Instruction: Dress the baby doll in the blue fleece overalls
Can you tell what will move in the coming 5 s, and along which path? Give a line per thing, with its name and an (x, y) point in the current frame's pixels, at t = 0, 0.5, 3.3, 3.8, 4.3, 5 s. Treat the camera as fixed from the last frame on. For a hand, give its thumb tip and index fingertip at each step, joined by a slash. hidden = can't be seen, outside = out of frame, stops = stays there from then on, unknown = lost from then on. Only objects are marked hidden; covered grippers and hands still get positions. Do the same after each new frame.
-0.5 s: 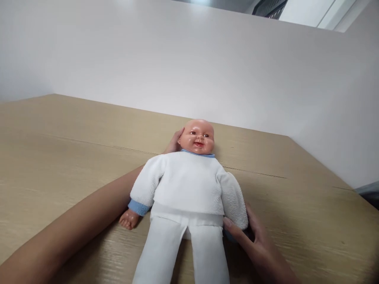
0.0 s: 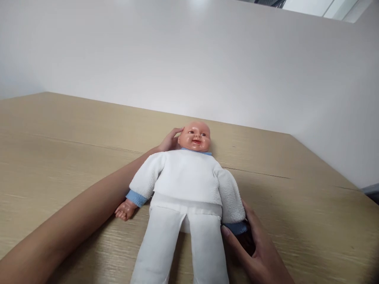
left hand: (185, 127)/(196, 137) (186, 128)/(196, 137) outside outside unknown

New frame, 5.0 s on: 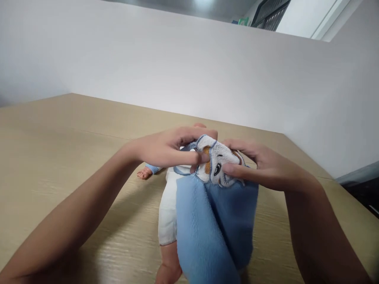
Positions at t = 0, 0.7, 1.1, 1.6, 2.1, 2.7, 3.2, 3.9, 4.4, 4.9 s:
blue fleece overalls: (216, 205) (214, 187) (210, 186) (207, 201) (207, 202) (206, 194) (211, 181) (203, 247) (195, 222) (196, 221)
left hand: (207, 160)/(201, 160) (212, 154)/(206, 150) (205, 157)/(206, 150) (187, 190)/(180, 179) (168, 201)/(174, 185) (173, 192)/(180, 174) (186, 182)/(173, 173) (190, 254)/(192, 229) (180, 214)/(185, 201) (177, 211)/(185, 193)
right hand: (224, 167)/(214, 158) (231, 172)/(224, 149) (229, 173)/(216, 147) (215, 189)/(198, 159) (221, 195)/(200, 166) (230, 215)/(199, 184) (215, 180)/(192, 168) (198, 235)/(195, 227) (193, 210)/(190, 208) (191, 200)/(189, 198)

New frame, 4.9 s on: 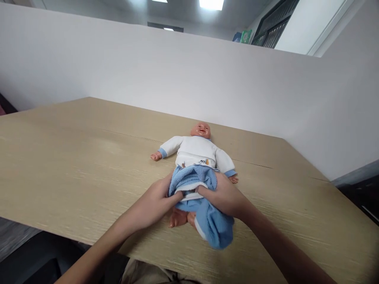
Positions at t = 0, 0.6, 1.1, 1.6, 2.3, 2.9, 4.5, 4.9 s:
blue fleece overalls: (200, 200) (193, 225) (188, 228) (189, 214) (191, 198) (199, 202) (206, 201) (203, 193)
left hand: (184, 190)/(191, 179) (174, 219)/(178, 199) (170, 226)/(174, 214) (172, 209)/(171, 194) (171, 185)/(173, 171) (188, 179)/(187, 162) (198, 197)/(204, 198) (180, 205)/(198, 200)
right hand: (196, 184)/(194, 183) (187, 212)/(179, 208) (181, 217)/(177, 199) unknown

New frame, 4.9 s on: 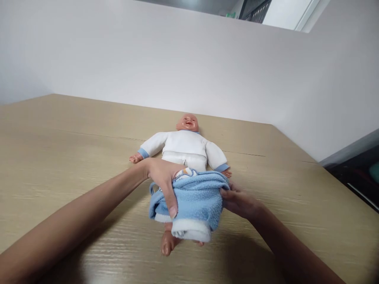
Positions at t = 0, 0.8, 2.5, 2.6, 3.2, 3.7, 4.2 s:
blue fleece overalls: (192, 200) (192, 193) (202, 238) (202, 238) (196, 229) (197, 206) (192, 200)
left hand: (160, 224)/(186, 210) (188, 194)/(196, 189) (190, 221)/(196, 203) (188, 222)/(196, 203) (184, 229)/(194, 199) (185, 213)/(190, 200) (186, 217)/(182, 196)
right hand: (220, 190)/(202, 184) (208, 206)/(200, 191) unknown

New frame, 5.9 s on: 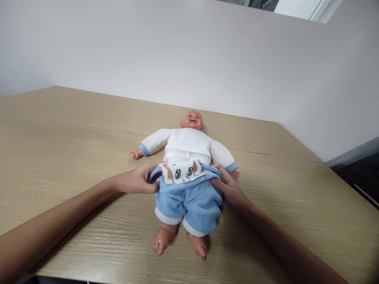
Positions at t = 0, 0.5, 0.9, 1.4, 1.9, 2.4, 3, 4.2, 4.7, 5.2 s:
blue fleece overalls: (188, 194) (187, 191) (189, 177) (186, 173) (185, 179) (186, 179) (185, 175) stops
left hand: (164, 189)/(169, 179) (163, 177)/(166, 173) (174, 140)/(174, 142) (184, 135)/(177, 141) (171, 150)/(167, 153) (165, 160)/(167, 158) (167, 147)/(169, 146) (172, 146)/(173, 148) (173, 148)/(176, 143) (171, 144)/(173, 141)
right hand: (209, 175)/(208, 172) (208, 180)/(209, 176) (204, 156)/(207, 154) (205, 150)/(209, 153) (213, 150)/(206, 153) (212, 164)/(210, 164) (211, 155)/(208, 152) (211, 151)/(207, 146) stops

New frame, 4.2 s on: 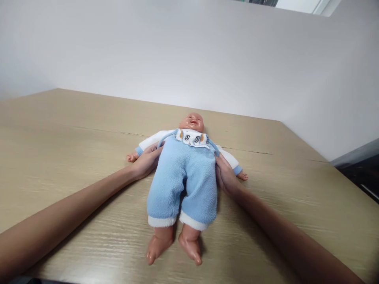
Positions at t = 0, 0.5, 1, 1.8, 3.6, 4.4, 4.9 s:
left hand: (171, 147)/(172, 149) (172, 149)/(176, 144) (170, 145)/(173, 142) (169, 161)/(173, 144) unknown
right hand: (211, 151)/(207, 146) (211, 152)/(206, 147) (210, 154)/(205, 146) (210, 155)/(205, 146) (214, 153)/(209, 148) (213, 151)/(211, 151) (188, 124)/(191, 125)

